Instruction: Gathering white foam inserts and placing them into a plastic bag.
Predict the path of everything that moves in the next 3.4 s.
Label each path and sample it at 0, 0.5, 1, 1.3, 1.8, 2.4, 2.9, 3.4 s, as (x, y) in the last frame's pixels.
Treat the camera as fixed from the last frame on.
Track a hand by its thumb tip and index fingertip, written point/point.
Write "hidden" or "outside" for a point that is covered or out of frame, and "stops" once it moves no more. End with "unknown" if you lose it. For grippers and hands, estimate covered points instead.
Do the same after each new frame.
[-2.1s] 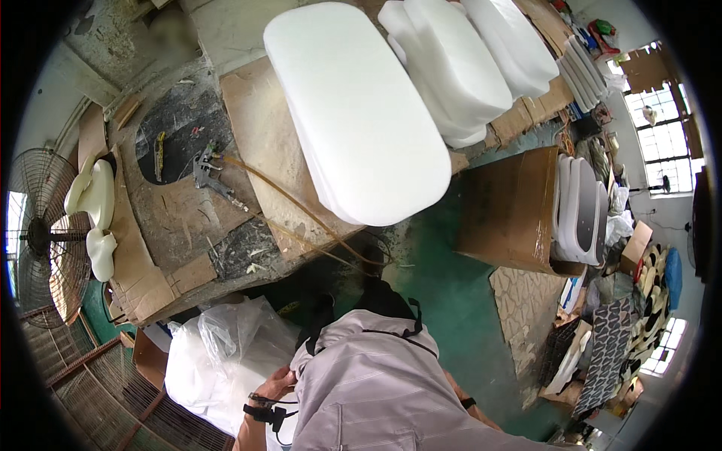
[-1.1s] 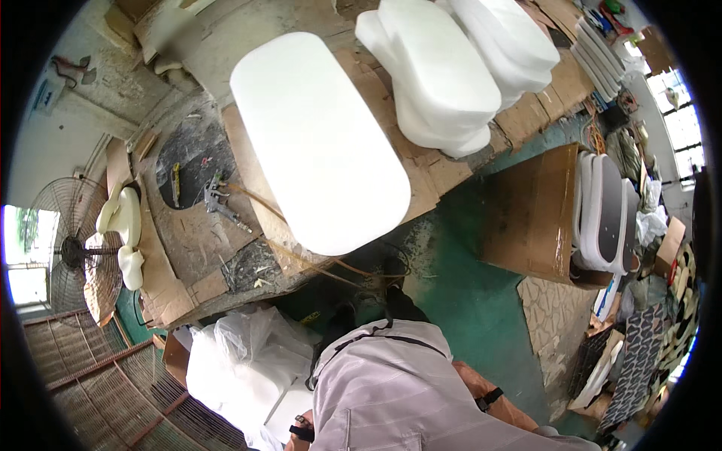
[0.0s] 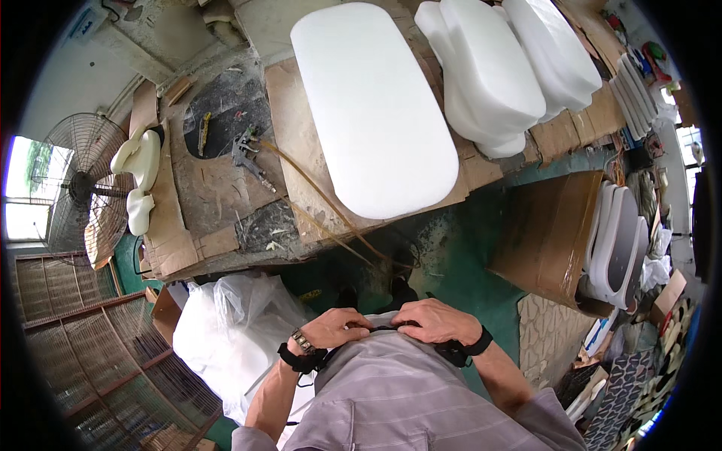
left hand: (367, 333)/(370, 327) (373, 337)/(374, 333) (372, 329)/(372, 327) (373, 323)/(372, 320) (374, 319)/(377, 309) (379, 326)/(387, 309) (381, 326)/(382, 311) (381, 327)/(383, 316)
right hand: (401, 331)/(395, 323) (402, 329)/(403, 324) (406, 338)/(408, 334) (403, 324)/(403, 324) stops

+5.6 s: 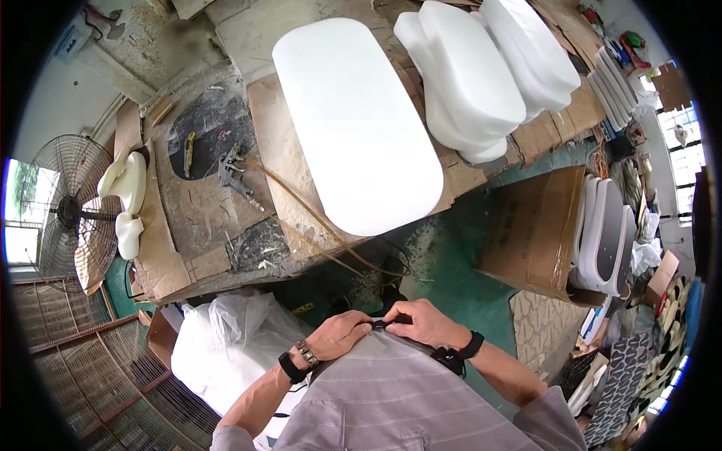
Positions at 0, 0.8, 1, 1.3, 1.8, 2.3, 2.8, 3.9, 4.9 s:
left hand: (366, 327)/(369, 319) (357, 331)/(363, 314) (354, 332)/(358, 321) (354, 328)/(358, 318) (359, 326)/(365, 320) (359, 326)/(365, 316) (367, 320)/(365, 304) (365, 316)/(360, 309) (358, 339)/(362, 324)
right hand: (390, 327)/(388, 319) (369, 333)/(375, 322) (368, 327)/(373, 322) (366, 324)/(368, 320) (372, 324)/(372, 323) (369, 330)/(372, 325) (391, 300)/(378, 315) (391, 329)/(397, 324) (393, 343)/(397, 348)

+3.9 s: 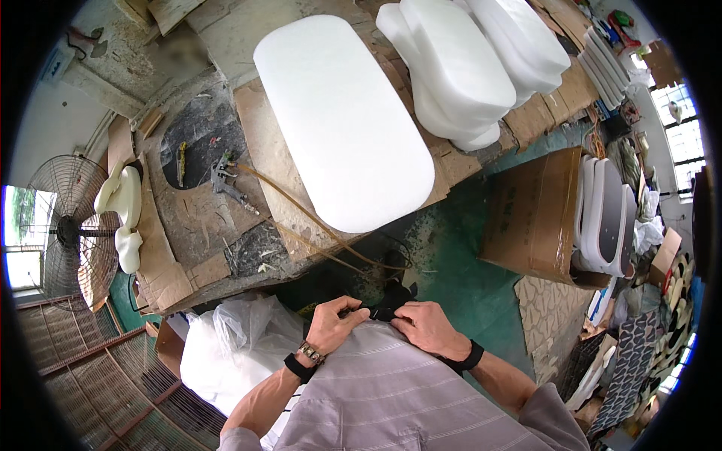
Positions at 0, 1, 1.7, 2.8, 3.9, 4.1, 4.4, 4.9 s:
left hand: (366, 313)/(360, 307) (359, 337)/(363, 322) (373, 349)/(371, 314) (362, 325)/(357, 320) (364, 335)/(364, 322) (364, 335)/(363, 324) (365, 340)/(364, 329) (361, 343)/(358, 338)
right hand: (393, 324)/(399, 319) (395, 339)/(399, 343) (374, 338)/(383, 346) (375, 333)/(382, 334) (381, 337)/(384, 333) (376, 336)/(380, 333) (372, 338)/(376, 336) (364, 332)/(372, 339)

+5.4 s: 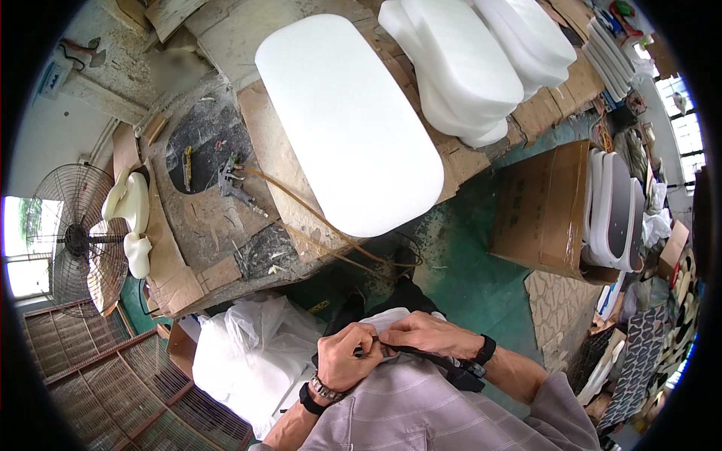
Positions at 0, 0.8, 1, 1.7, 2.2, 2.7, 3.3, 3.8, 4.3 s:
left hand: (375, 344)/(363, 347) (368, 333)/(355, 333) (369, 332)/(360, 330) (379, 334)/(381, 322) (380, 336)/(378, 328) (386, 340)/(378, 330) stops
right hand: (381, 336)/(391, 353) (401, 340)/(407, 327) (406, 345)/(409, 337) stops

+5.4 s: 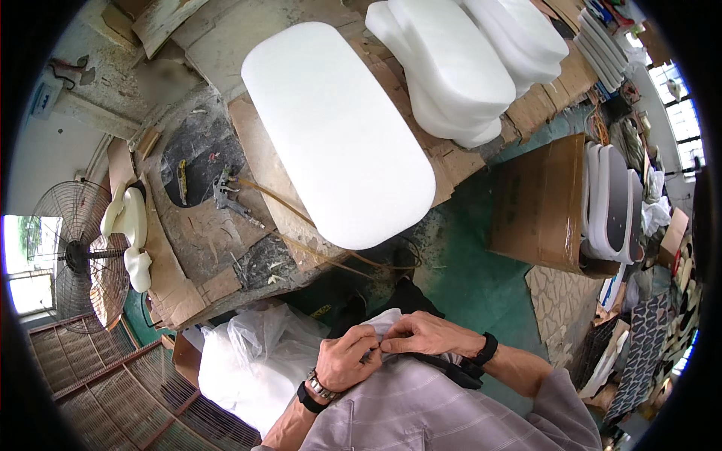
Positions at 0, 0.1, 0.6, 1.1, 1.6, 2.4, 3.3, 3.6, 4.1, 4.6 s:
left hand: (375, 349)/(374, 344) (375, 351)/(375, 346) (378, 347)/(376, 339) (383, 350)/(380, 345) (381, 350)/(377, 349) (393, 352)/(385, 342) (385, 349)/(379, 346) (388, 348)/(379, 347) (394, 340)/(394, 330) (384, 336)/(384, 325)
right hand: (383, 349)/(388, 345) (387, 351)/(390, 346) (393, 347)/(395, 347) (386, 347)/(395, 351) (388, 345)/(397, 351) (391, 345)/(395, 352) (415, 352)/(409, 343) (416, 353)/(412, 347) (429, 323)/(430, 318) (409, 340)/(414, 335)

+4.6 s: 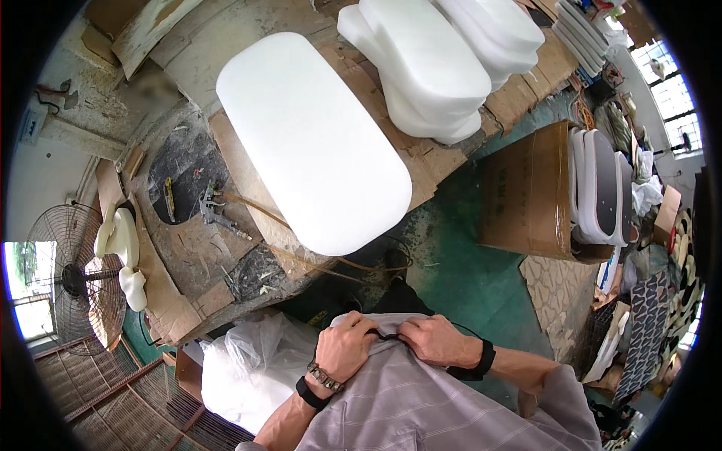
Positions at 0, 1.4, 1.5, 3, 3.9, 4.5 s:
left hand: (374, 338)/(374, 328) (394, 336)/(393, 334) (394, 337)/(394, 333) (312, 281)/(328, 295) (364, 292)/(374, 308) (366, 291)/(375, 316)
right hand: (399, 341)/(404, 336) (405, 307)/(406, 305) (407, 305)/(408, 303) (415, 287)/(412, 280) (373, 334)/(366, 331) (369, 342)/(360, 334)

